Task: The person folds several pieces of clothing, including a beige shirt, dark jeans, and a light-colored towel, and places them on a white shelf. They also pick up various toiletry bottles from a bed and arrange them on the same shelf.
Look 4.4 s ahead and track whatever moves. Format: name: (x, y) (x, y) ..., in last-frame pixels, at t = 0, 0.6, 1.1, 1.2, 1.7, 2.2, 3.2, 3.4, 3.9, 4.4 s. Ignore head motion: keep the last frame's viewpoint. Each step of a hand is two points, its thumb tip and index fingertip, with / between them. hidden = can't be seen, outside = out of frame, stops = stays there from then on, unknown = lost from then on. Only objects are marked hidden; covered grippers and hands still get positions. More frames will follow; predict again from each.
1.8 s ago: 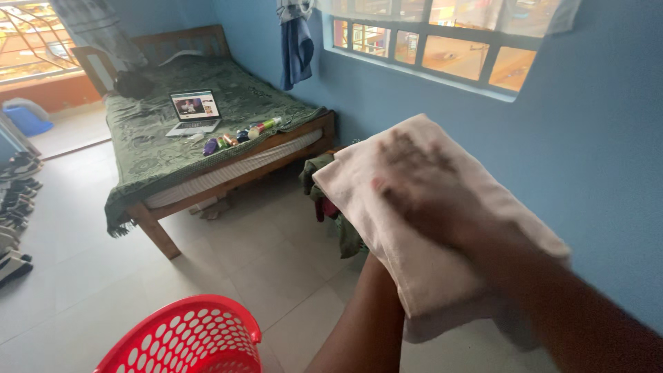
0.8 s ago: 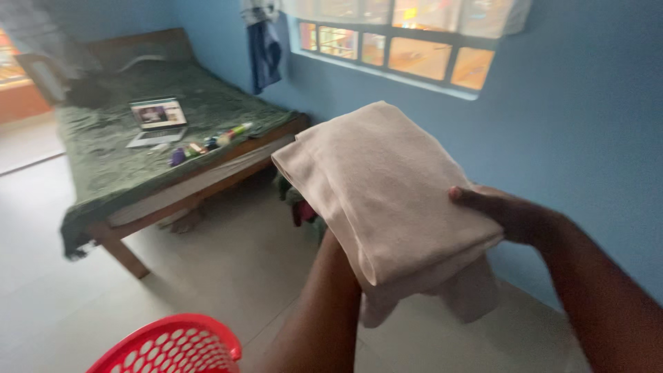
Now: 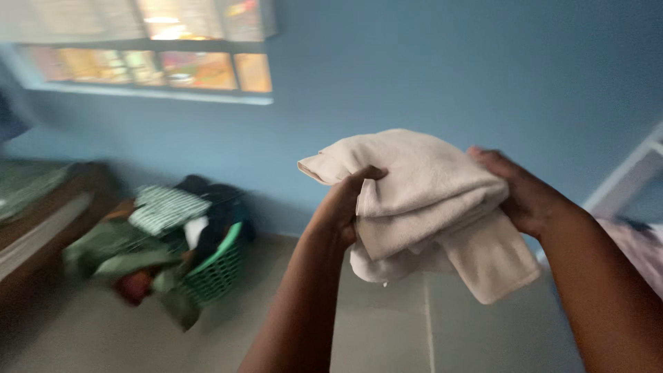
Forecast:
folded beige garment: (414, 202) (616, 148) outside outside outside outside outside outside outside outside
left hand: (384, 166)/(382, 176) (585, 121)/(589, 131) outside outside outside outside outside outside outside (592, 118)/(583, 123)
right hand: (477, 146)/(461, 179) outside outside outside outside outside outside outside outside (627, 94)/(608, 109)

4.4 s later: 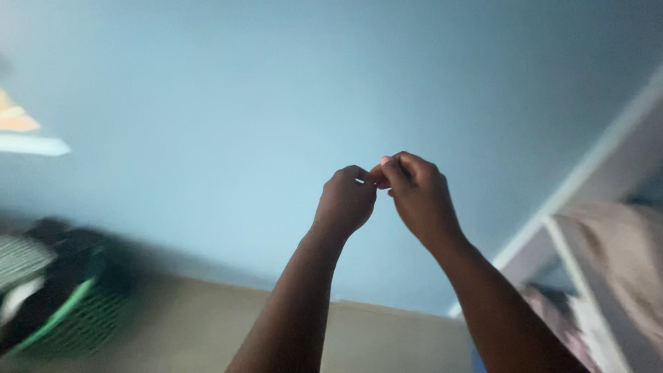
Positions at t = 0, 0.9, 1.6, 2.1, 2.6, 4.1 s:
left hand: (367, 180)/(369, 181) outside outside outside outside outside
right hand: (385, 160)/(376, 174) outside outside outside outside outside

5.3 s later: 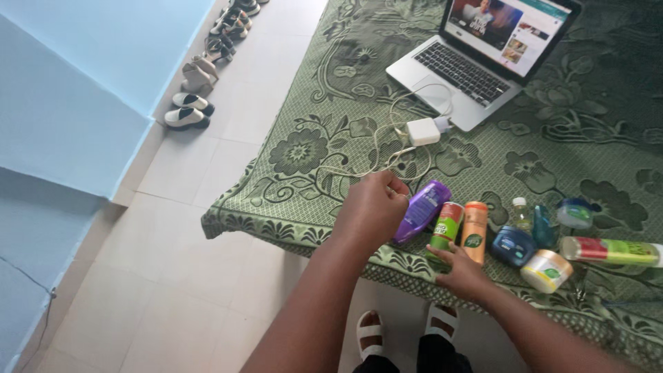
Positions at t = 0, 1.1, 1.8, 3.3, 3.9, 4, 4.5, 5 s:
green spray can: (445, 233) (452, 211) (403, 215) (265, 272) hidden hidden hidden hidden
orange hair treatment bottle: (474, 233) (474, 233) (469, 231) (375, 229) outside hidden hidden hidden
left hand: (401, 197)/(402, 195) (422, 218)/(413, 182) (435, 215)/(417, 189) (300, 181)/(346, 184) outside outside unknown
right hand: (436, 282)/(428, 245) (445, 217)/(470, 196) (439, 238)/(460, 247) (435, 149)/(433, 153) outside outside unknown

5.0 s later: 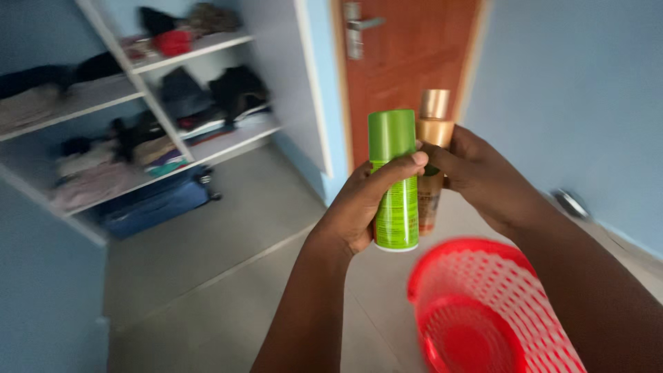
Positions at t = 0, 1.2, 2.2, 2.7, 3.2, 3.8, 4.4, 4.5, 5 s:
green spray can: (394, 180) (74, 101) (43, 75) (42, 65) (39, 64) (56, 60) (54, 56) (52, 57) (48, 59)
orange hair treatment bottle: (432, 166) (137, 76) (94, 55) (72, 54) (106, 70) (120, 69) (111, 69) (111, 69) (109, 60)
left hand: (415, 157)/(423, 157) (87, 95)/(53, 89) (52, 74)/(28, 66) (47, 63)/(28, 55) (42, 62)/(29, 54) (59, 58)/(43, 51) (54, 55)/(46, 47) (51, 55)/(44, 46) (42, 58)/(39, 46)
right hand: (425, 147)/(413, 139) (116, 68)/(132, 63) (88, 54)/(92, 49) (65, 55)/(73, 49) (100, 71)/(108, 65) (117, 71)/(126, 65) (118, 85)/(131, 80) (118, 86)/(133, 81) (143, 92)/(148, 89)

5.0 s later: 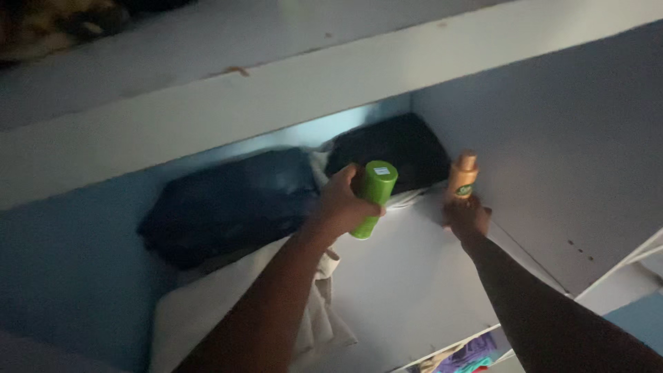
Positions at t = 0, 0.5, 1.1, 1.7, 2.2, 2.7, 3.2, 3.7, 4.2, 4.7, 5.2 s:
green spray can: (373, 199) (382, 192) (403, 201) (425, 199) (424, 203) (478, 194) (477, 190) (477, 190) (477, 190) (477, 190) hidden
orange hair treatment bottle: (461, 184) (448, 167) (448, 167) (448, 167) (448, 167) (448, 167) (448, 167) (448, 167) (448, 167) (448, 167) hidden
left hand: (384, 213)/(358, 168) (394, 202)/(380, 171) (414, 211)/(395, 187) (408, 228)/(398, 203) (380, 281)/(386, 259) (373, 278)/(389, 260) (376, 282)/(383, 266) (485, 257)/(485, 243) outside unknown
right hand: (447, 214)/(455, 207) (440, 220)/(463, 205) (475, 237)/(469, 229) (447, 220)/(472, 199) (416, 217)/(432, 202) (464, 205)/(480, 203) (461, 238)/(487, 218) (508, 236)/(498, 242) outside unknown

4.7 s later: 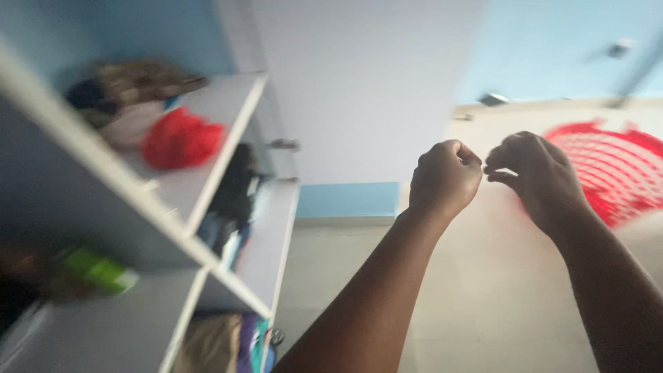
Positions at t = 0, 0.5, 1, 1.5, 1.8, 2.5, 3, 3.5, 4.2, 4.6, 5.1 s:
left hand: (473, 159)/(470, 162) outside outside outside outside outside outside outside outside outside outside
right hand: (521, 136)/(507, 147) outside outside outside outside outside outside outside outside outside outside

